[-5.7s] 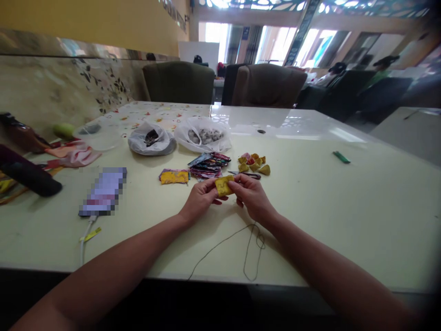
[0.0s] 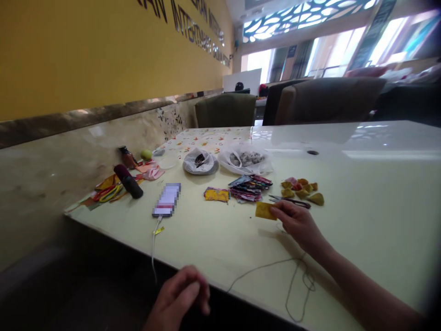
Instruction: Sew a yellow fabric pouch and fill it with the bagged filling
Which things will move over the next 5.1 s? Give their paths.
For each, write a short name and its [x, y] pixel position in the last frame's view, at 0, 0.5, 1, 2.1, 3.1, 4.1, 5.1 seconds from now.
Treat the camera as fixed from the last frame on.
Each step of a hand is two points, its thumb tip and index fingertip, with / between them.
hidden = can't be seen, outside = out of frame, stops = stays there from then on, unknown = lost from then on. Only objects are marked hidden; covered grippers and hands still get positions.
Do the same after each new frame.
left hand: [199, 281]/[203, 295] [270, 211]/[261, 199] [264, 212]/[258, 215] [262, 208]/[255, 212] [263, 210]/[257, 212] [264, 209]/[259, 209] [261, 204]/[261, 203]

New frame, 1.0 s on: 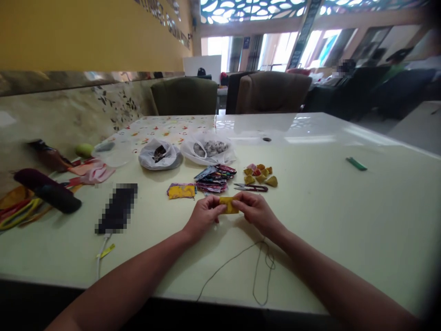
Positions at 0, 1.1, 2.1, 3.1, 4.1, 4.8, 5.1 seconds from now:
left hand: [230, 205]/[224, 208] [227, 202]/[221, 206] [228, 203]/[223, 205] [228, 203]/[224, 203] [226, 198]/[226, 195] [228, 204]/[223, 209] [229, 203]/[224, 209]
right hand: [231, 201]/[234, 206] [230, 202]/[234, 208] [229, 206]/[232, 211] [236, 192]/[234, 200] [234, 198]/[237, 203] stops

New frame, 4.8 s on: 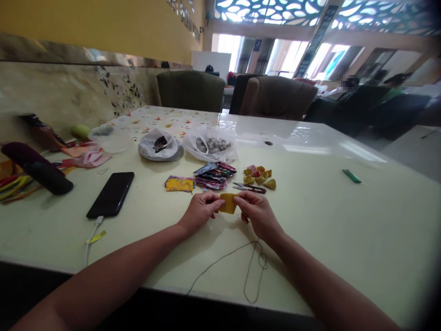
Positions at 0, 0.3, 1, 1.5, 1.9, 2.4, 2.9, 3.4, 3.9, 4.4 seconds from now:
yellow fabric piece: [228, 203] [228, 204] [227, 203] [224, 206] [223, 206] [222, 207] [218, 206] stops

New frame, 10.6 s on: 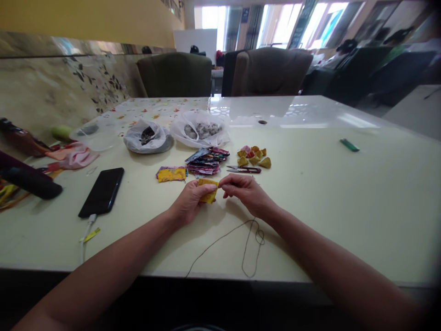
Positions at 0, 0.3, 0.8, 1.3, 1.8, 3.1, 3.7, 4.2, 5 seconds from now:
yellow fabric piece: [208, 190] [209, 190] [211, 193] [207, 192] [195, 181] [198, 180] [198, 180] [209, 190] [235, 165]
needle with dark thread: [252, 232] [254, 233] [253, 234] [251, 234] [221, 209] [241, 187] [252, 183] [261, 182] [245, 187]
left hand: [219, 186]/[217, 187] [221, 187]/[218, 188] [224, 191]/[218, 191] [219, 188]/[219, 188] [204, 176]/[202, 175] [209, 177]/[206, 177] [208, 177]/[205, 176] [220, 188]/[218, 189] [215, 179]/[215, 178]
right hand: [220, 187]/[220, 187] [220, 187]/[222, 185] [219, 188]/[220, 190] [246, 162]/[248, 165] [337, 136]/[349, 135] [250, 163]/[261, 168] [261, 155]/[261, 159] [218, 185]/[222, 192] [244, 163]/[250, 170]

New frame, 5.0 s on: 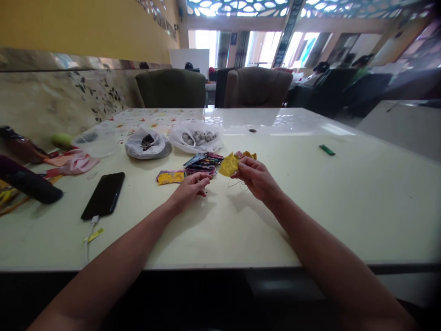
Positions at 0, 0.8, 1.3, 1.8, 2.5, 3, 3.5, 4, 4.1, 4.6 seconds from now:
yellow fabric piece: [229, 165] [239, 158] [243, 156] [240, 158] [228, 174] [211, 208] [228, 190] [236, 190] [236, 188] [232, 172]
needle with dark thread: [238, 185] [245, 183] [249, 183] [246, 184] [214, 171] [250, 184] [220, 177] [238, 204] [238, 205] [237, 195]
left hand: [212, 178]/[212, 179] [215, 177]/[216, 177] [227, 308]/[214, 292] [230, 183]/[224, 185] [198, 161]/[195, 167] [202, 164]/[201, 165] [215, 184]/[216, 191] [222, 185]/[209, 189] [223, 185]/[208, 189] [222, 183]/[207, 186]
right hand: [237, 164]/[242, 170] [247, 157]/[250, 160] [253, 154]/[256, 159] [251, 156]/[251, 159] [238, 169]/[245, 173] [217, 199]/[223, 202] [235, 179]/[238, 183] [242, 177]/[245, 182] [242, 176]/[245, 180] [241, 168]/[246, 170]

